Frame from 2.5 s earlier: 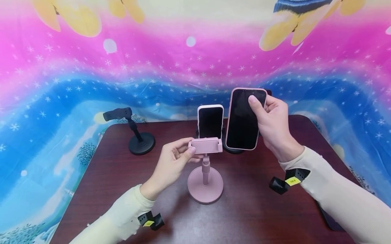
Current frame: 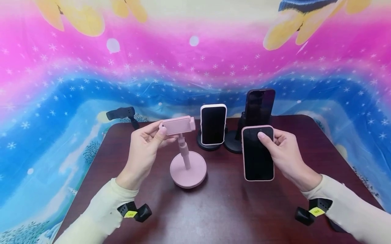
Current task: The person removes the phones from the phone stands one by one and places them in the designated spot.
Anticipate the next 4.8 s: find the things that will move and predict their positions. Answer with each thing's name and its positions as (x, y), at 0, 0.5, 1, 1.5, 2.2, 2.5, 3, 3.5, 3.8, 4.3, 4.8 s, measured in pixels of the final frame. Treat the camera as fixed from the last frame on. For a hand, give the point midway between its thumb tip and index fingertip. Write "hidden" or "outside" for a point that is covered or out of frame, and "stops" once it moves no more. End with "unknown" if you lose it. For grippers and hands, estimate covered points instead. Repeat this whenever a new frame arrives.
pink-cased phone: (258, 153) (267, 157) (272, 162) (275, 165) (284, 169) (286, 172) (292, 176) (297, 181) (300, 185) (307, 191) (309, 194)
pink phone stand: (185, 151) (179, 144) (174, 138) (173, 134) (172, 130) (171, 130) (170, 128) (169, 126) stops
left hand: (170, 124) (163, 116) (159, 109) (159, 105) (157, 102) (156, 102) stops
right hand: (260, 135) (269, 139) (275, 144) (276, 148) (284, 152) (287, 155) (289, 159) (294, 164) (296, 169) (303, 178) (304, 180)

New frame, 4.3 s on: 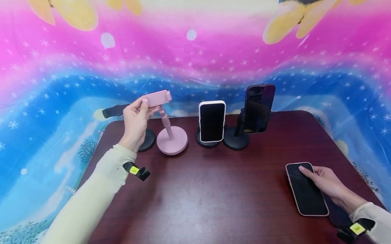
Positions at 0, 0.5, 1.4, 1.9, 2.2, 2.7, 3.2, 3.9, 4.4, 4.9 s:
pink-cased phone: (307, 188) (308, 191) (308, 193) (309, 195) (310, 194) (308, 196) stops

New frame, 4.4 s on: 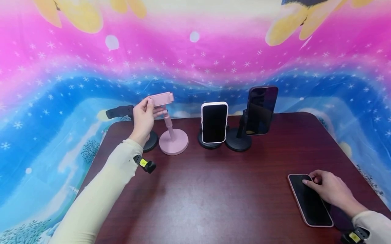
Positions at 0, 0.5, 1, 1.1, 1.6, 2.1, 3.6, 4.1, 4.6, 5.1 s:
left hand: (157, 97) (155, 96) (156, 99) (156, 100) (157, 111) (163, 121) (181, 141) (187, 143) (192, 143) (194, 139)
right hand: (310, 179) (310, 179) (309, 178) (309, 178) (311, 175) (305, 172) (268, 170) (251, 166) (239, 161) (234, 152)

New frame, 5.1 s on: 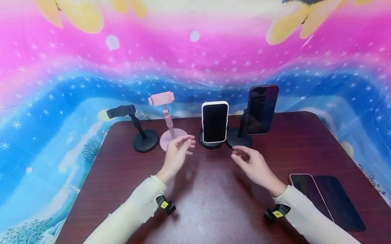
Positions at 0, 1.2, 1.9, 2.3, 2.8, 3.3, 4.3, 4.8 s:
left hand: (194, 139) (199, 130) (203, 125) (205, 125) (205, 123) (206, 124) (202, 123) (201, 124)
right hand: (234, 152) (229, 132) (226, 126) (224, 124) (222, 124) (222, 124) (219, 125) (218, 126)

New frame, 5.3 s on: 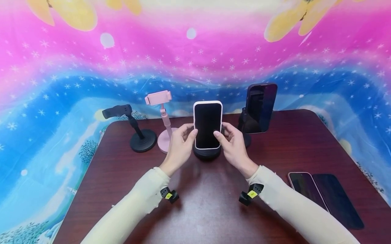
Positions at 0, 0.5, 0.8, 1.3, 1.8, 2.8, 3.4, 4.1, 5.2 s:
white-cased phone: (208, 125) (207, 130) (207, 134) (207, 139) (208, 145) (207, 153) stops
black phone stand: (207, 154) (206, 159) (206, 163) (205, 168) (206, 173) (207, 178) hidden hidden hidden
left hand: (199, 128) (198, 133) (198, 137) (198, 143) (198, 148) (198, 156) stops
right hand: (216, 128) (216, 133) (216, 137) (217, 143) (217, 148) (216, 157) (217, 159) (217, 158) (215, 144)

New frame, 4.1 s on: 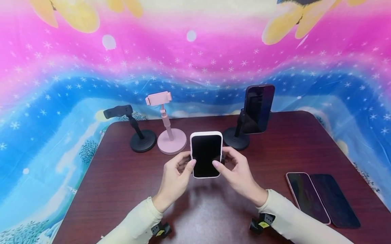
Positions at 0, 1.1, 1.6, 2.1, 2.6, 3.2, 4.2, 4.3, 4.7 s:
right hand: (216, 158) (214, 143) (208, 142) (207, 141) (207, 140) (207, 138) stops

